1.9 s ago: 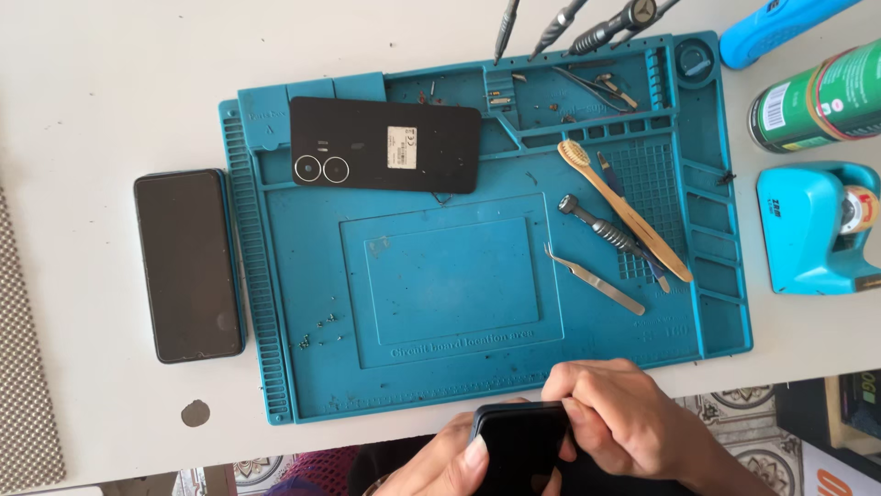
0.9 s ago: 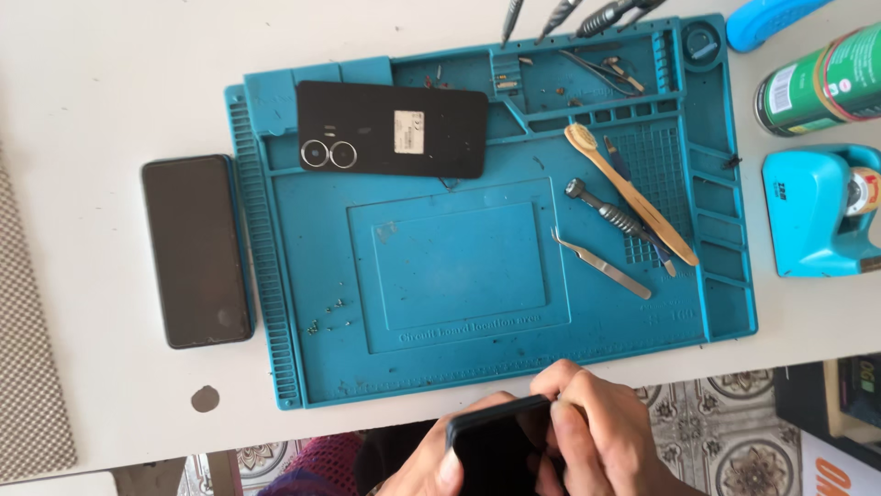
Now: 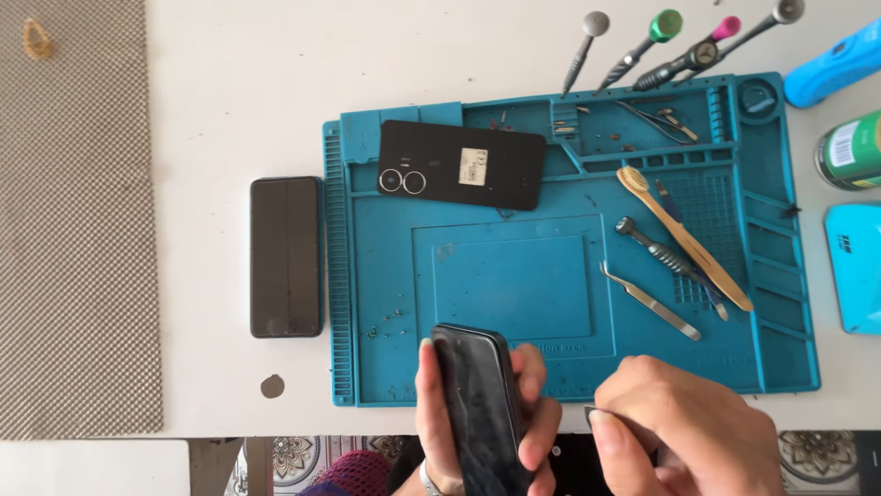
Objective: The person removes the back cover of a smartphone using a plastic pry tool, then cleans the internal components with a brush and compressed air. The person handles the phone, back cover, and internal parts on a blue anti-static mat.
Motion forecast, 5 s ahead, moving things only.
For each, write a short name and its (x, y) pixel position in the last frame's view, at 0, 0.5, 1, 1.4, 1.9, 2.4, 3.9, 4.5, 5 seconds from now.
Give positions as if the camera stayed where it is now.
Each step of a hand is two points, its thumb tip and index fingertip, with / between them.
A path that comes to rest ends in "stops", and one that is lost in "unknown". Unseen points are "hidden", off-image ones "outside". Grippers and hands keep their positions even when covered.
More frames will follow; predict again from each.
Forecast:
black smartphone with glossy screen: (482, 411) (503, 410) (502, 412) (493, 406) (465, 416) (442, 428) (476, 393) (526, 316) (588, 306)
triangular metal pry pick: (595, 415) (562, 395) (550, 369) hidden hidden hidden hidden (687, 269) (687, 269)
left hand: (417, 345)/(524, 352) (423, 352)/(548, 378) (416, 369)/(549, 353) (410, 395)/(519, 327) (378, 428)/(480, 347) (338, 434)/(479, 391) (358, 388)/(443, 302) (503, 281)/(541, 290) (578, 275)/(641, 290)
right hand: (601, 408)/(611, 412) (566, 378)/(584, 422) (560, 362)/(577, 406) (534, 348)/(565, 374) (530, 392)/(556, 393) (521, 457)/(550, 435) (548, 368)/(568, 369) outside outside

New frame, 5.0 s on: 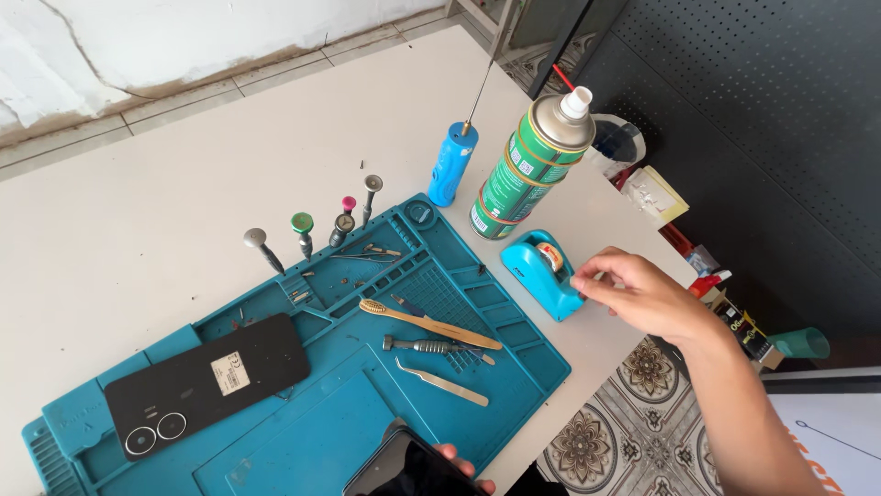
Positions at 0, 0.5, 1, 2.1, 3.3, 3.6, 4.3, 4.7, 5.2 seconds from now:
black smartphone with glossy screen: (413, 471) (407, 461) (422, 462) (425, 477) (443, 489) (447, 495) outside outside outside
small strip of clear tape: hidden hidden hidden hidden hidden (598, 300) (505, 469) outside outside
left hand: (389, 450)/(439, 423) (383, 446)/(440, 413) (361, 464)/(422, 406) (347, 486)/(409, 419) (356, 479)/(423, 423) (355, 483)/(423, 424) outside/(461, 463) outside outside/(443, 489)
right hand: (577, 283)/(576, 287) (586, 280)/(579, 288) (582, 287)/(583, 299) (611, 295)/(612, 289) (609, 304)/(616, 296) (599, 304)/(606, 294) (534, 469)/(513, 424) outside/(464, 489) outside/(436, 481)

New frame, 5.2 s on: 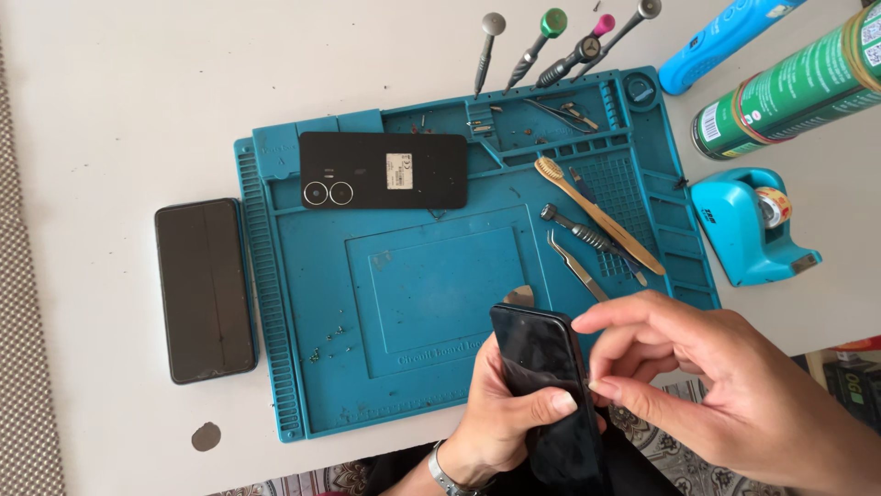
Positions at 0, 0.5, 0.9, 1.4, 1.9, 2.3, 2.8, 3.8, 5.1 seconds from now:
black smartphone with glossy screen: (551, 400) (547, 396) (548, 398) (542, 401) (531, 401) (530, 401) (532, 406) (526, 402) (501, 423)
small strip of clear tape: (586, 384) (581, 389) (579, 387) (565, 411) (552, 416) (554, 413) (557, 415) (570, 394) (544, 421)
left hand: (572, 396)/(577, 342) (573, 390)/(567, 347) (577, 398)/(572, 355) (565, 424)/(546, 355) (547, 428)/(530, 370) (547, 431)/(531, 361) (564, 431)/(537, 362) (543, 433)/(521, 363) (560, 446)/(497, 398)
right hand: (608, 393)/(582, 331) (599, 396)/(581, 332) (600, 393)/(580, 332) (581, 417)/(565, 351) (566, 428)/(575, 430) (569, 426)/(580, 426) (571, 423)/(589, 427) (585, 409)/(570, 407) (560, 424)/(564, 424)

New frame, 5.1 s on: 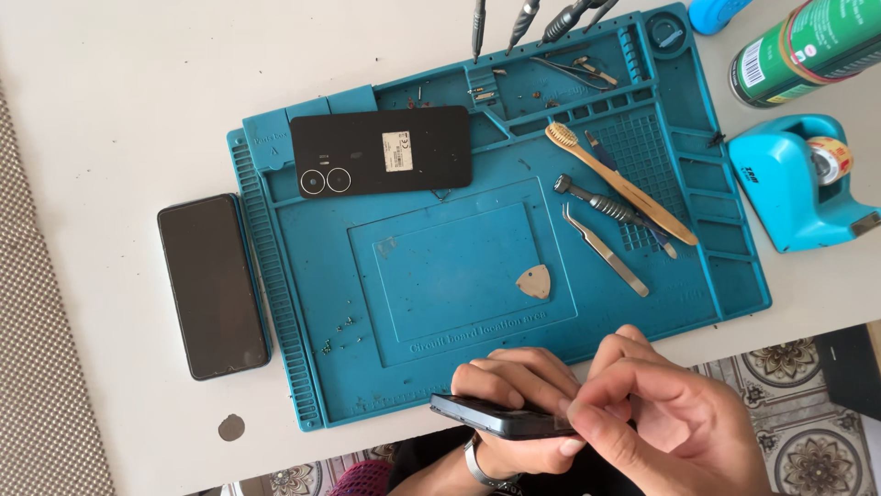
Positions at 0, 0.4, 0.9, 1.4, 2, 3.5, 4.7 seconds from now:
black smartphone with glossy screen: (516, 420) (518, 424) (523, 443) (530, 420) (539, 414) (513, 385) (519, 366)
left hand: (579, 447)/(512, 394) (579, 447)/(510, 393) (595, 449)/(520, 406) (574, 446)/(513, 391) (559, 453)/(526, 381) (516, 412)/(511, 366) (519, 383)/(512, 339)
right hand: (580, 423)/(585, 422) (575, 427)/(590, 430) (575, 432)/(621, 448) (602, 428)/(595, 403) (565, 407)/(550, 361) (860, 241)/(859, 225) outside

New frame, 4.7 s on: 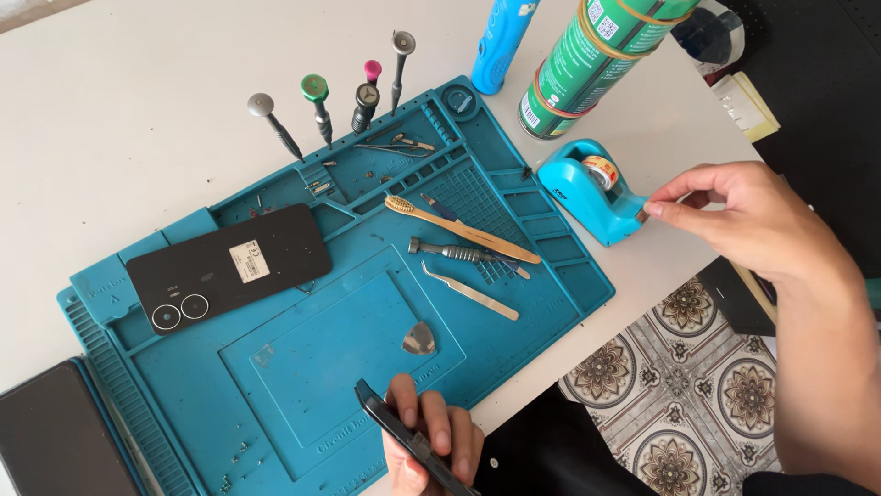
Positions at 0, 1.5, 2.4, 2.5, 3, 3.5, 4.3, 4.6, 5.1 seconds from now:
black smartphone with glossy screen: (416, 444) (422, 440) (440, 444) (444, 448) (449, 447) (456, 446) (462, 448) (451, 452) (445, 455)
small strip of clear tape: hidden (646, 219) (599, 309) (573, 333) (487, 443) (478, 447) (489, 437) (469, 442) (472, 462)
left hand: (414, 462)/(408, 418) (415, 456)/(411, 415) (429, 454)/(425, 413) (431, 450)/(430, 400) (441, 447)/(451, 412) (458, 432)/(446, 389) (470, 434)/(446, 387) (453, 453)/(444, 402) (446, 462)/(443, 407)
right hand: (654, 213)/(654, 208) (661, 224)/(653, 226) (624, 311)/(609, 306) (603, 335)/(588, 329) (512, 452)/(513, 440) (492, 452)/(492, 435) (503, 446)/(513, 420) (481, 449)/(486, 442) (485, 456)/(492, 452)

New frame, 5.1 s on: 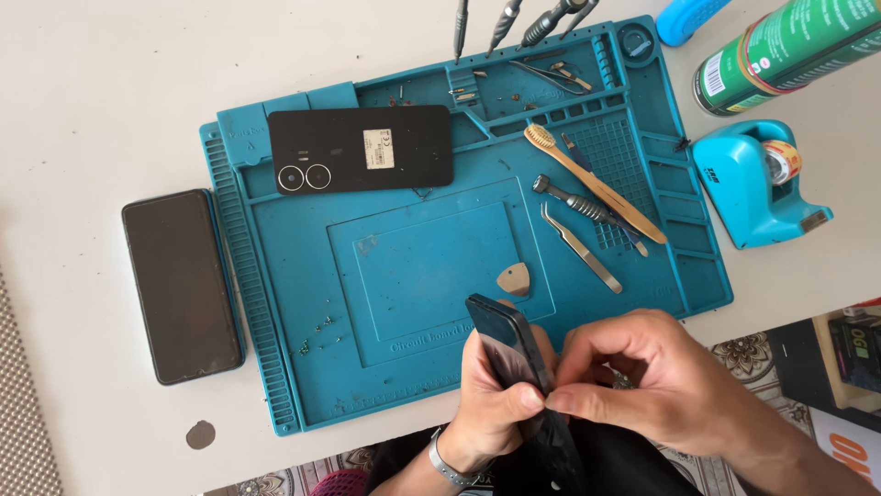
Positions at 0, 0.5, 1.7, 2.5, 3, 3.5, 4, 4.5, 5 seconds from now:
black smartphone with glossy screen: (530, 386) (507, 387) (506, 383) (503, 380) (498, 376) (442, 354) (443, 359) (433, 360) (430, 366)
triangular metal pry pick: (513, 280) (513, 280) (513, 280) (513, 280) (513, 280) (513, 280) (486, 285) (464, 322) (458, 334)
small strip of clear tape: (546, 401) (523, 400) (534, 388) hidden hidden hidden hidden hidden hidden
left hand: (538, 394)/(533, 341) (500, 395)/(499, 351) (511, 384)/(487, 319) (497, 388)/(479, 350) (500, 379)/(480, 337) (431, 347)/(424, 299) (434, 335)/(416, 319) (448, 338)/(434, 329) (447, 347)/(436, 337)
right hand: (564, 401)/(568, 399) (541, 411)/(545, 409) (547, 392)/(554, 387) (531, 461)/(523, 367) (534, 444)/(530, 351) (508, 410)/(506, 366) (487, 299)/(474, 262) (476, 321)/(471, 307) (466, 332)/(464, 325)

